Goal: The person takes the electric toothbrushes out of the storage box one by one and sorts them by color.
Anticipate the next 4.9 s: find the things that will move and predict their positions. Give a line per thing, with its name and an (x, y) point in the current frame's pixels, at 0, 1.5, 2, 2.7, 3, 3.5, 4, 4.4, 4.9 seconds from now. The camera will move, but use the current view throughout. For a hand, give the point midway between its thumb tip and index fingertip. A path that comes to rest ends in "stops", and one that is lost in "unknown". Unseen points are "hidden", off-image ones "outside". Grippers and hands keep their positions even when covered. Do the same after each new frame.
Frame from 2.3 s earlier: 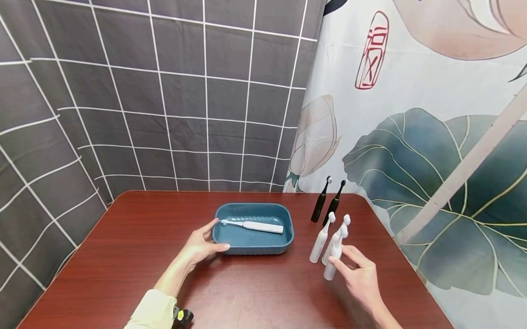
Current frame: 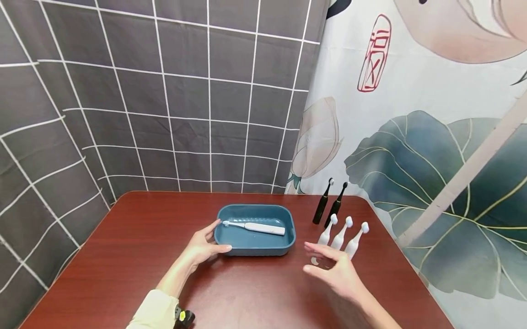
white electric toothbrush: (255, 227) (254, 227) (254, 227) (255, 223) (254, 216) (264, 221) (302, 238) (338, 254) (369, 261)
right hand: (309, 256) (250, 230) (251, 230) (253, 225) (253, 219) (263, 227) (300, 239) (336, 255) (367, 258)

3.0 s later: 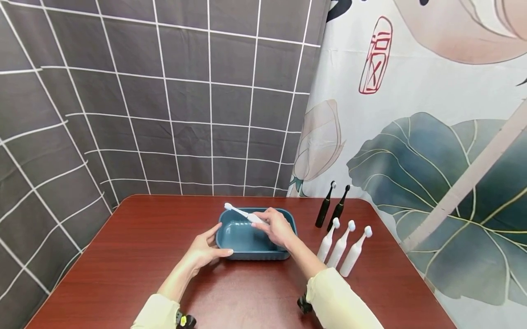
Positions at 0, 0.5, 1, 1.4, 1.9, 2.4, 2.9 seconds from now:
white electric toothbrush: (255, 219) (265, 224) (304, 242) (341, 258) (372, 265) (372, 258) (369, 257)
right hand: (254, 222) (264, 230) (301, 243) (339, 259) (370, 263) (372, 258) (369, 256)

